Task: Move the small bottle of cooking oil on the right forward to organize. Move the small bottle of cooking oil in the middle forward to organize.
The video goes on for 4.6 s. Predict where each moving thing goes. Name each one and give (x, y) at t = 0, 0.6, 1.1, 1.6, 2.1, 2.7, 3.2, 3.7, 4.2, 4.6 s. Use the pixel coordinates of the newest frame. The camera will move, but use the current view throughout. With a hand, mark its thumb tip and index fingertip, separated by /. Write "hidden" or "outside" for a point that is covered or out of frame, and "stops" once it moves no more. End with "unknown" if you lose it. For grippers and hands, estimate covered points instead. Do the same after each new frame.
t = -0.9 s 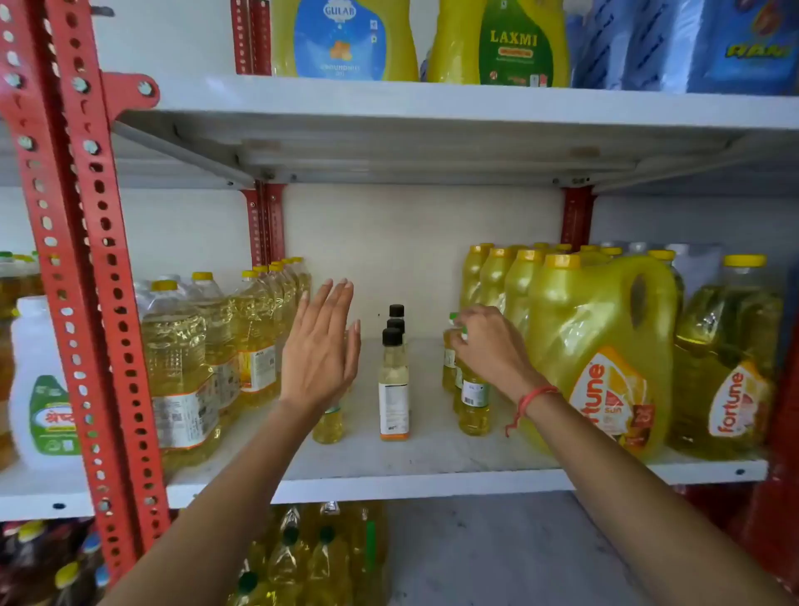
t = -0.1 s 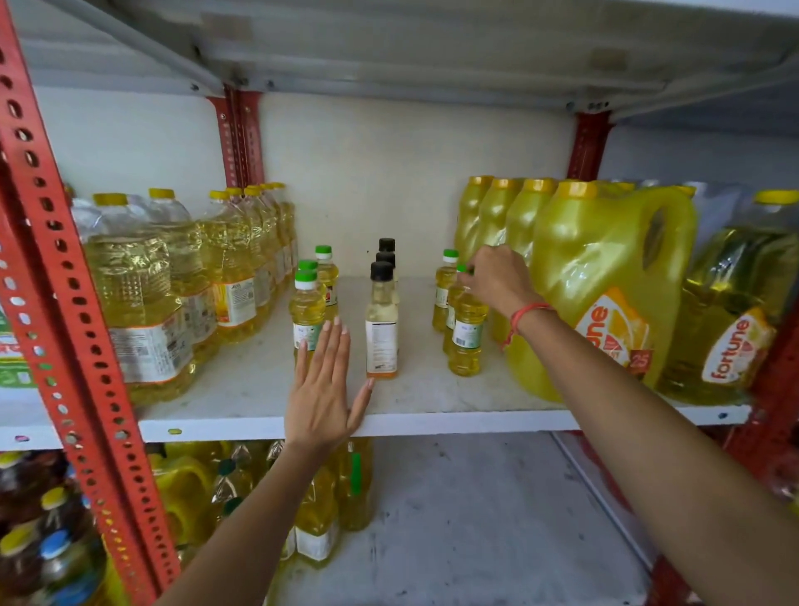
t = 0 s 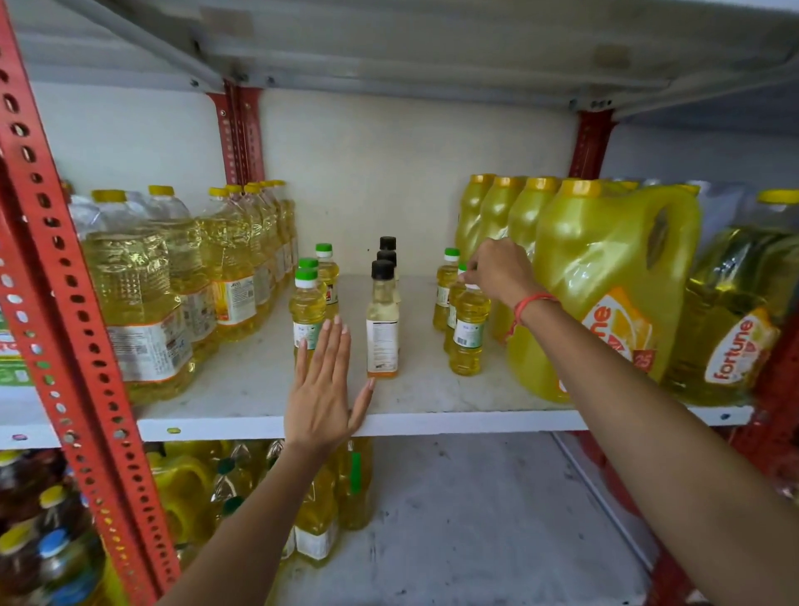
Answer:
small green-capped oil bottle: (468, 332) (470, 331) (472, 338) (488, 363) (488, 364) (452, 347) stops
small black-capped square oil bottle: (382, 325) (382, 325) (382, 325) (382, 325) (382, 325) (382, 325) (381, 327) (383, 328) (386, 329) (390, 343)
left hand: (371, 374)/(342, 327) (371, 376)/(343, 329) (371, 375)/(342, 327) (371, 374)/(343, 328) (371, 374)/(342, 329) (369, 373)/(339, 325) (348, 374)/(324, 323) (348, 374)/(325, 325) (345, 372)/(323, 323) (342, 370)/(320, 321)
right hand: (457, 278)/(473, 268) (461, 285)/(473, 277) (469, 300)/(483, 284) (480, 314)/(496, 295) (484, 315)/(500, 297) (411, 279)/(432, 268) (358, 276)/(381, 265) (373, 284)/(384, 268) (384, 287)/(383, 274) (388, 298)/(386, 284)

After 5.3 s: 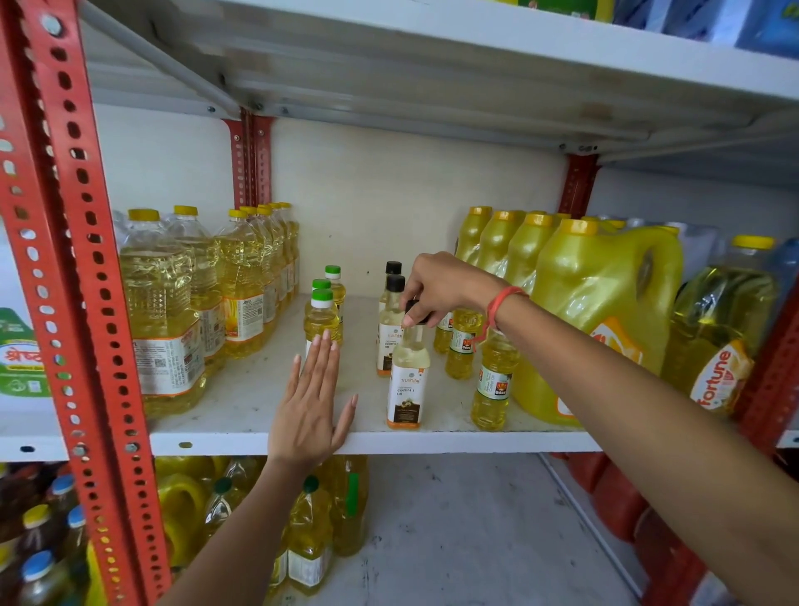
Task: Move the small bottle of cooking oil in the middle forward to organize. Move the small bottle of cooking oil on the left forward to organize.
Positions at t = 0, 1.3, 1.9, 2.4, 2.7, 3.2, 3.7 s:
small green-capped oil bottle: (321, 327) (316, 348) (314, 349) (310, 370) stops
left hand: (355, 388)/(332, 341) (291, 388)/(259, 342) (276, 389)/(259, 342) stops
right hand: (406, 326)/(402, 311) (299, 303)/(316, 281) (299, 309)/(316, 296) (298, 323)/(312, 303) (295, 325)/(312, 304) stops

